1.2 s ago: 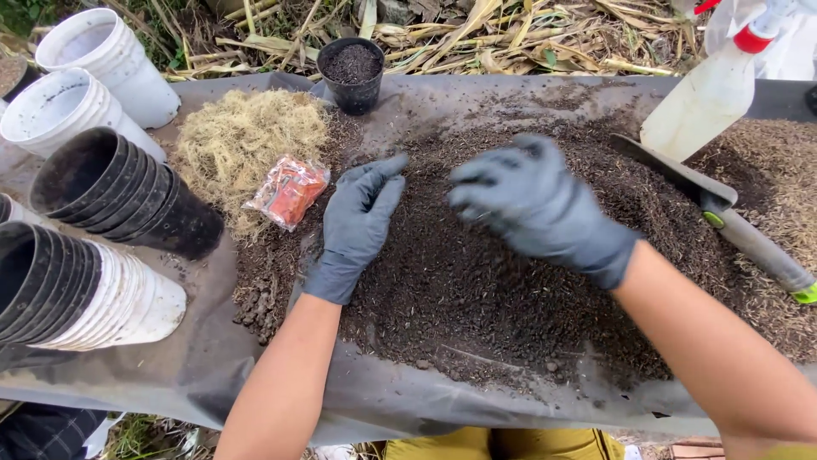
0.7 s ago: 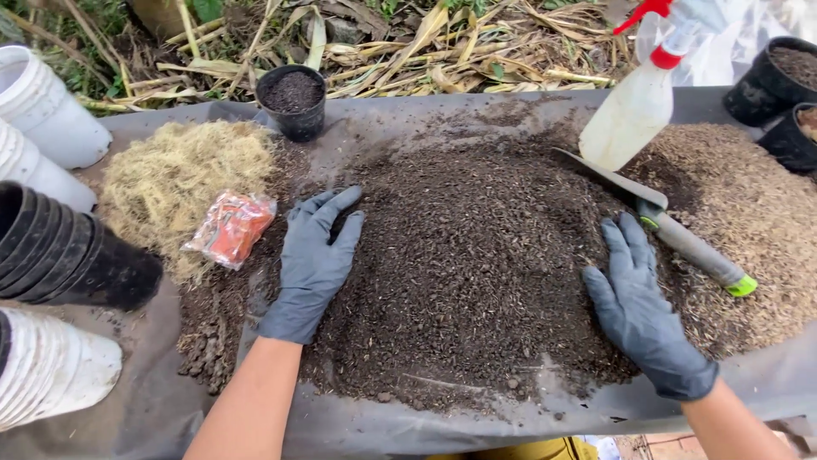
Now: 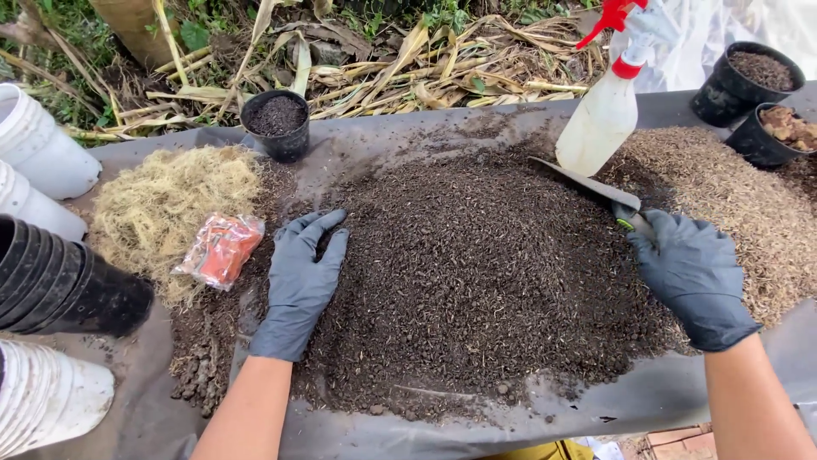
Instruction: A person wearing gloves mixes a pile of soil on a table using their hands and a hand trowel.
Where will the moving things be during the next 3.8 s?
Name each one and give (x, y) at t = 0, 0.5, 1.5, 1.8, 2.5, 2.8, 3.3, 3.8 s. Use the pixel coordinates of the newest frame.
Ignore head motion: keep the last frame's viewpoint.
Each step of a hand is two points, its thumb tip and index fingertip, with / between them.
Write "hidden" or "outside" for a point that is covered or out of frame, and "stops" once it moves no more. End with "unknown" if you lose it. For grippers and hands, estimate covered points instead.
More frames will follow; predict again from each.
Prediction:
hand trowel with green-tipped handle: (631, 215) (594, 185) (686, 254) (641, 254) (521, 240) (632, 239) (635, 238) (641, 240)
left hand: (344, 233)/(342, 212) (345, 234)/(342, 214) (343, 235)/(339, 215) (343, 235)/(340, 214) (383, 271)/(378, 211) (276, 227)/(276, 199) (17, 276)/outside outside
right hand: (631, 227)/(651, 217) (606, 195)/(606, 200) (686, 258)/(701, 266) (637, 263)/(647, 282) (554, 245)/(514, 214) (629, 243)/(634, 214) (628, 254)/(628, 222) (645, 258)/(641, 221)

